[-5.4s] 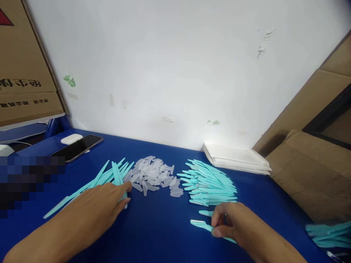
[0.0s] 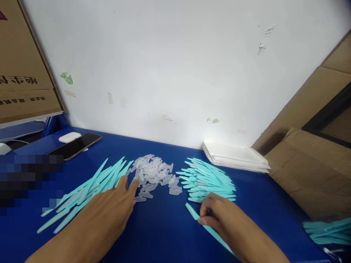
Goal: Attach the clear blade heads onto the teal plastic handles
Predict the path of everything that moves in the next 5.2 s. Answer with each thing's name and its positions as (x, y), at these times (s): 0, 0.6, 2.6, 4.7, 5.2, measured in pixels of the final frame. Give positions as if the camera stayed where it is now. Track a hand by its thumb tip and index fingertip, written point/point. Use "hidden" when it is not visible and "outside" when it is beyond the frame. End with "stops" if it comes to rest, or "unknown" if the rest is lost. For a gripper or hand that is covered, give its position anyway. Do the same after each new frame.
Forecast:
teal plastic handle: (208, 228) (188, 207) hidden hidden hidden
teal plastic handle: hidden hidden (204, 206) hidden (122, 173)
right hand: (202, 216)/(203, 222) (189, 210)/(182, 209) (212, 212)/(205, 202) (196, 195)/(189, 180) (215, 212)/(207, 200)

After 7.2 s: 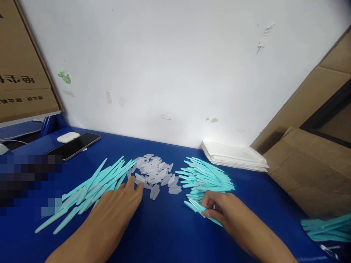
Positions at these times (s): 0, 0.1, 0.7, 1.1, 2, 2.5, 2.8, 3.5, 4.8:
teal plastic handle: (203, 211) (203, 209) (193, 196) (189, 198) (189, 196) (190, 197) (193, 205) (192, 217) (122, 172)
clear blade head: hidden hidden (159, 186) (163, 189) (167, 192) (172, 196) (179, 202) hidden hidden
left hand: (127, 205)/(142, 192) (130, 206)/(144, 193) (160, 186)/(154, 186) (164, 188)/(157, 193) (166, 192)/(162, 196) (169, 195)/(172, 196) (174, 199)/(180, 197) (175, 223)/(179, 232) (113, 191)/(129, 172)
right hand: (205, 209)/(205, 213) (205, 207)/(204, 210) (194, 201)/(182, 187) (192, 202)/(179, 191) (197, 201)/(187, 192) (197, 202)/(186, 190) (190, 210)/(182, 186) (185, 223)/(173, 195) (211, 220)/(205, 212)

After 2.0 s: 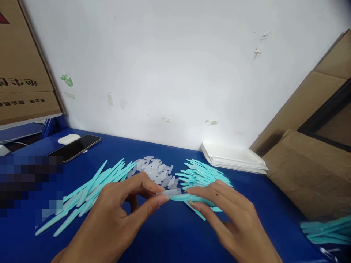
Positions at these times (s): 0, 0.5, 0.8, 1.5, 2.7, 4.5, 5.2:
teal plastic handle: (189, 198) (190, 199) (193, 206) (193, 219) (123, 174) (126, 173) hidden
teal plastic handle: hidden hidden hidden hidden (202, 216) (194, 199) (193, 200)
clear blade head: (168, 194) (173, 198) (180, 204) hidden hidden hidden hidden
clear blade head: hidden hidden hidden hidden hidden (128, 195) (154, 186)
left hand: (167, 194)/(163, 198) (170, 197)/(172, 198) (175, 200)/(181, 199) (175, 224)/(180, 234) (114, 193)/(129, 174) (117, 199)/(127, 195) (157, 187)/(158, 186)
right hand: (197, 202)/(187, 194) (197, 203)/(186, 192) (190, 211)/(182, 188) (185, 225)/(173, 197) (211, 223)/(205, 215) (196, 201)/(195, 208) (194, 201)/(185, 201)

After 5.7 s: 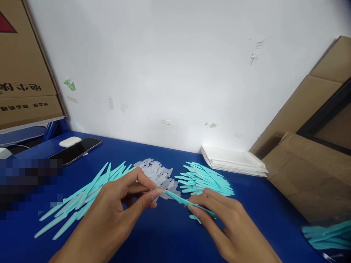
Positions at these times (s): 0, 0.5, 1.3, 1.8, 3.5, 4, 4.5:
teal plastic handle: (189, 204) (188, 205) (204, 228) (203, 227) hidden hidden hidden
teal plastic handle: hidden hidden (215, 234) (215, 234) (212, 231) (207, 229) (199, 220)
clear blade head: (161, 191) (161, 191) (181, 224) (181, 224) hidden hidden hidden
clear blade head: (154, 197) (154, 197) (154, 197) (154, 197) (154, 197) (154, 194) (168, 217)
left hand: (161, 186)/(154, 195) (162, 185)/(155, 196) (179, 216)/(187, 233) (178, 215)/(185, 222) (89, 182)/(78, 195) (146, 214)/(157, 192) (152, 227)/(165, 206)
right hand: (194, 208)/(180, 202) (197, 212)/(187, 203) (212, 200)/(210, 211) (202, 206)/(203, 219) (222, 237)/(219, 231) (208, 223)/(207, 229) (200, 214)/(200, 221)

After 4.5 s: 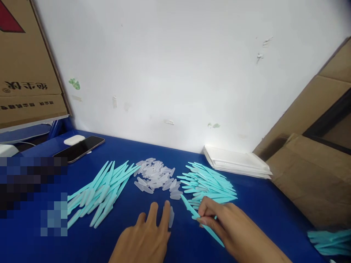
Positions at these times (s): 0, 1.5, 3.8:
teal plastic handle: (202, 221) (196, 210) (114, 175)
teal plastic handle: (196, 218) (196, 218) (206, 222)
clear blade head: (171, 217) hidden (166, 230)
right hand: (203, 215)/(203, 222) (202, 207)/(196, 213) (212, 226)/(205, 224)

